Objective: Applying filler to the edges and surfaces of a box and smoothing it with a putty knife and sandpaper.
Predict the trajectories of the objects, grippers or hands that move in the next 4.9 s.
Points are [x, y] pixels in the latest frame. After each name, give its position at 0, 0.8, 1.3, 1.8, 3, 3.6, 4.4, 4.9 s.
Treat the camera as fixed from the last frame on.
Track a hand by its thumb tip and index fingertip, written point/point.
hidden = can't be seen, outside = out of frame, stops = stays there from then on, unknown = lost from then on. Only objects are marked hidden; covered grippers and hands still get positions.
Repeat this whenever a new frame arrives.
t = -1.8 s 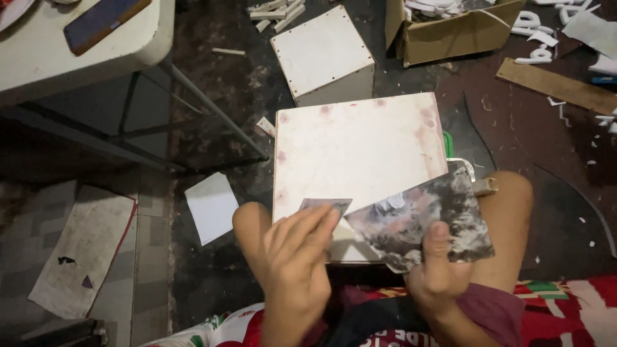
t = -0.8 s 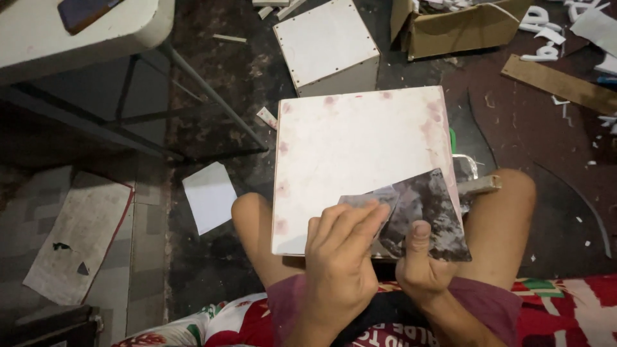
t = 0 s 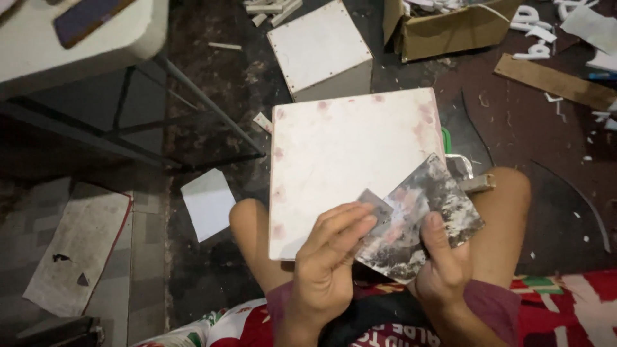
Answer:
large stained metal scraper: [422, 220] [438, 202] [388, 256] [408, 222] [426, 227] [418, 221] [426, 219] [420, 230]
small gray metal scraper: [370, 212] [355, 250] [314, 209] [327, 288] [360, 249] [356, 220] [372, 221] [381, 215]
left hand: [360, 246]/[377, 221] [332, 253]/[330, 219] [286, 213]/[281, 184] [322, 290]/[314, 269] [350, 258]/[362, 232] [381, 262]/[394, 224] [371, 259]/[396, 227] [365, 258]/[382, 239]
right hand: [434, 223]/[429, 190] [463, 217]/[433, 189] [401, 250]/[390, 240] [417, 204]/[401, 187] [442, 232]/[434, 210] [415, 238]/[413, 225] [431, 230]/[419, 227] [437, 230]/[425, 202]

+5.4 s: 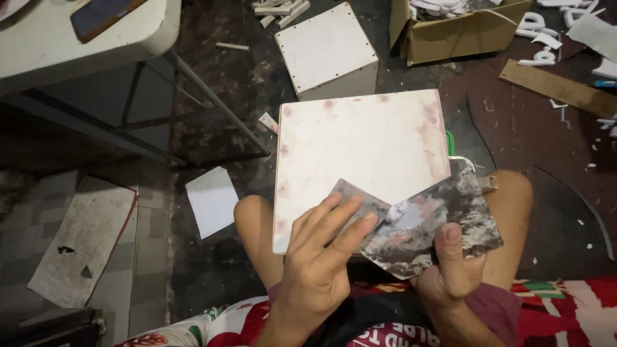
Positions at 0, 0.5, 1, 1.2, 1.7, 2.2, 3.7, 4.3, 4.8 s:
large stained metal scraper: [434, 225] [421, 224] [433, 213] [407, 217] [431, 191] [418, 211] [444, 220] [431, 215] [436, 216]
small gray metal scraper: [357, 207] [326, 216] [292, 212] [320, 217] [309, 246] [350, 231] [360, 211] [369, 204] [375, 213]
left hand: [345, 247]/[374, 219] [314, 232]/[302, 195] [287, 209]/[278, 204] [304, 225]/[300, 212] [301, 252]/[298, 221] [325, 227]/[321, 199] [373, 250]/[379, 217] [379, 240]/[385, 205] [369, 248]/[389, 214]
right hand: [449, 232]/[448, 203] [444, 217]/[445, 184] [453, 205]/[432, 188] [430, 212]/[416, 194] [459, 197]/[443, 174] [416, 226]/[410, 219] [457, 232]/[461, 216] [436, 227]/[435, 213] [444, 222]/[449, 200]

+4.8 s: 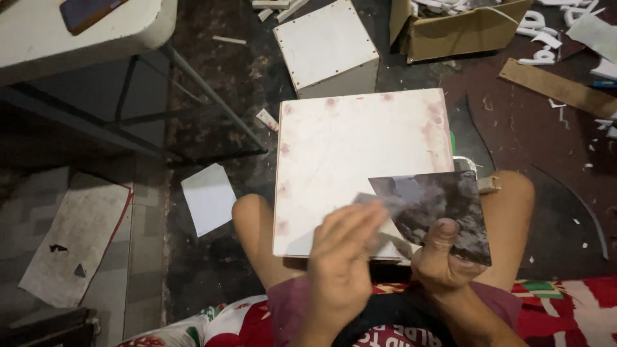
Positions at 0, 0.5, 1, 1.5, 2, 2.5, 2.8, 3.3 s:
large stained metal scraper: [434, 212] [435, 216] [423, 216] [453, 214] [403, 212] [441, 213] [448, 212] [453, 207]
small gray metal scraper: [372, 210] [385, 212] [373, 208] [344, 210] [333, 227] [350, 247] [324, 224] [347, 263]
left hand: [366, 246]/[387, 212] [373, 252]/[399, 218] [367, 244]/[378, 215] [338, 246]/[362, 210] [322, 256]/[312, 222] [364, 258]/[370, 225] [307, 240]/[309, 205] [350, 272]/[365, 240]
right hand: [442, 218]/[447, 196] [439, 224]/[430, 211] [442, 218]/[430, 190] [487, 221]/[473, 191] [428, 205]/[411, 198] [457, 208]/[469, 203] [477, 210]/[466, 195] [484, 193]/[469, 198]

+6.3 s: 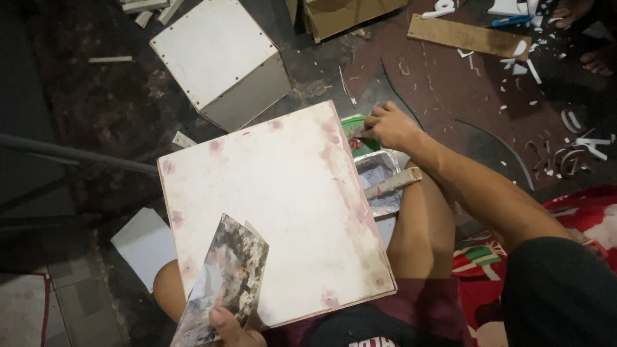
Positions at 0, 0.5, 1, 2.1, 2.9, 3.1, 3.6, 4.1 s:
right hand: [369, 132]/[364, 136] [378, 136]/[364, 133] [377, 135]/[365, 131] [376, 136]/[366, 134] [377, 133]/[367, 131] [378, 135]/[366, 133] [380, 140]/[370, 138] [378, 124]/[369, 122]

